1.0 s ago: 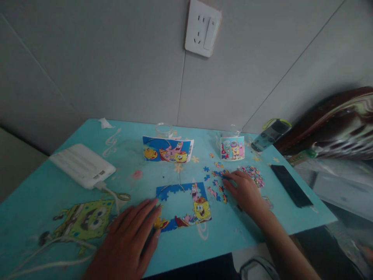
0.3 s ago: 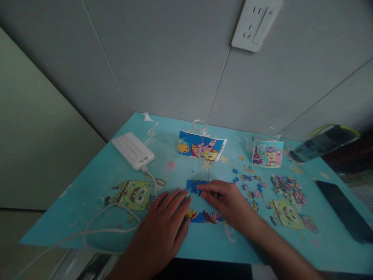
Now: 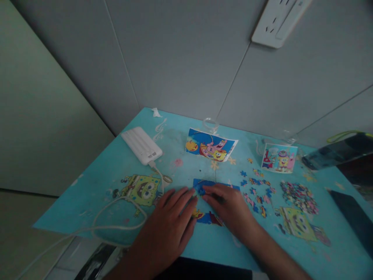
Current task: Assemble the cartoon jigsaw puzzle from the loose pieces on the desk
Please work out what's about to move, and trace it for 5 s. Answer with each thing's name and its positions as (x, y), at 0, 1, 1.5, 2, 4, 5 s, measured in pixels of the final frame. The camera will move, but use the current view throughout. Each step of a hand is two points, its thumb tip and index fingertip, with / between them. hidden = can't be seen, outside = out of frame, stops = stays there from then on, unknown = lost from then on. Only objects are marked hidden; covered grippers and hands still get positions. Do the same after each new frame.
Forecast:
multicolored puzzle piece: hidden hidden hidden hidden (268, 201) (231, 193)
left hand: (195, 218)/(201, 202) (195, 218)/(200, 201) (195, 218)/(201, 201) (195, 218)/(200, 201) (187, 218)/(200, 202) (190, 218)/(200, 201)
right hand: (205, 196)/(201, 190) (205, 202)/(205, 195) (206, 199)/(211, 202) (212, 192)/(210, 194) (276, 207)/(269, 204) (237, 195)/(229, 187)

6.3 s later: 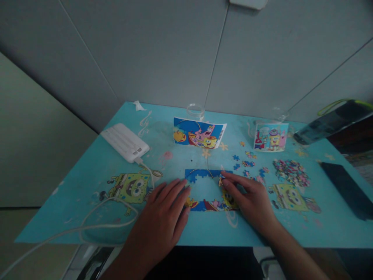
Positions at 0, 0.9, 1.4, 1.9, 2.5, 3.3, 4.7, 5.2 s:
multicolored puzzle piece: (221, 180) (236, 171) (236, 171) (235, 172) (232, 175) (231, 174) (223, 165) (223, 161)
left hand: (185, 208)/(192, 190) (188, 216)/(194, 203) (188, 214)/(194, 204) (188, 214)/(194, 203) (191, 214)/(195, 203) (187, 212)/(192, 197) (184, 210)/(192, 192) (184, 210)/(192, 192)
right hand: (225, 182)/(221, 174) (241, 171)/(239, 164) (240, 172)/(237, 165) (238, 173)/(236, 166) (235, 175)/(235, 174) (235, 175)/(233, 170) (227, 167)/(223, 163) (244, 144)/(242, 147)

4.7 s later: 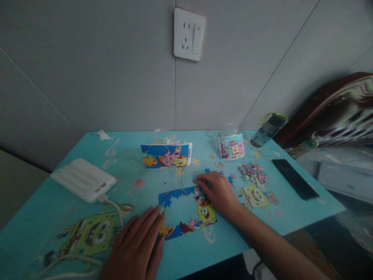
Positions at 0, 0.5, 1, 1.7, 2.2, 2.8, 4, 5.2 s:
orange-yellow puzzle piece: (212, 156) (211, 158) (211, 160) (167, 222) (166, 224) (165, 227) (169, 223) (169, 223)
pink and blue puzzle piece: hidden hidden hidden hidden hidden hidden (219, 165) (195, 185)
right hand: (199, 182)/(195, 179) (212, 156)/(212, 159) (211, 159)/(212, 157) (173, 227)/(163, 221) (171, 225)/(163, 223) (173, 232)/(167, 229) (223, 164)/(221, 162) (198, 185)/(192, 180)

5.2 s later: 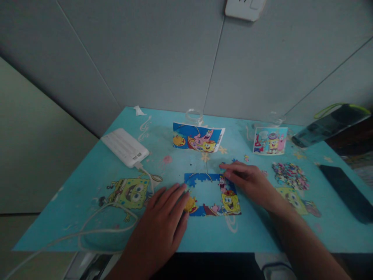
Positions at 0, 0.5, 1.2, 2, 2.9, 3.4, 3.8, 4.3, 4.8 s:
pink and blue puzzle piece: (223, 173) (220, 178) (218, 178) (262, 156) (261, 172) hidden hidden hidden hidden
blue and yellow puzzle piece: hidden hidden hidden hidden hidden hidden (254, 193) (254, 192) (196, 190)
right hand: (227, 173)/(220, 167) (221, 179)/(214, 169) (221, 180)/(212, 171) (266, 159)/(264, 154) (266, 169)/(264, 166) (262, 169)/(260, 170) (259, 197)/(256, 190) (258, 195)/(258, 192) (200, 190)/(198, 191)

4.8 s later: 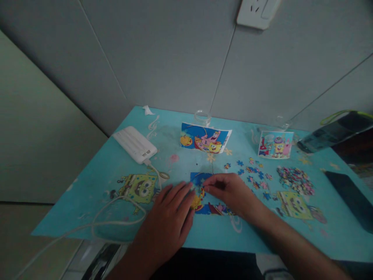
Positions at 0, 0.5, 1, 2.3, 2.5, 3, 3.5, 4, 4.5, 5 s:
blue and yellow puzzle piece: (202, 189) (199, 190) (198, 190) (203, 197) (203, 198) (202, 198) (213, 181) (211, 183) (203, 192) (203, 193)
right hand: (206, 189)/(204, 190) (202, 188)/(199, 189) (203, 188)/(199, 189) (207, 194)/(204, 195) (208, 195)/(204, 197) (208, 197)/(204, 198) (214, 184)/(212, 185) (213, 186)/(210, 187) (207, 195)/(204, 197) (207, 195)/(204, 197)

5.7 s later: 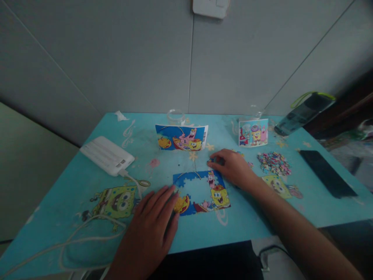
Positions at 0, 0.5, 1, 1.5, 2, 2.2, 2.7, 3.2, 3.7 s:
multicolored puzzle piece: (209, 162) (212, 166) (193, 197) (192, 196) (215, 156) (220, 157) (217, 159) stops
small blue patterned puzzle piece: hidden hidden hidden hidden hidden hidden (237, 156) (237, 155) (180, 189)
right hand: (210, 164)/(211, 159) (215, 165)/(213, 164) (195, 196)/(191, 195) (194, 196)/(189, 195) (222, 155)/(218, 154) (224, 155)/(220, 155) (240, 156)/(241, 156) (240, 155)/(241, 155) (183, 191)/(179, 191)

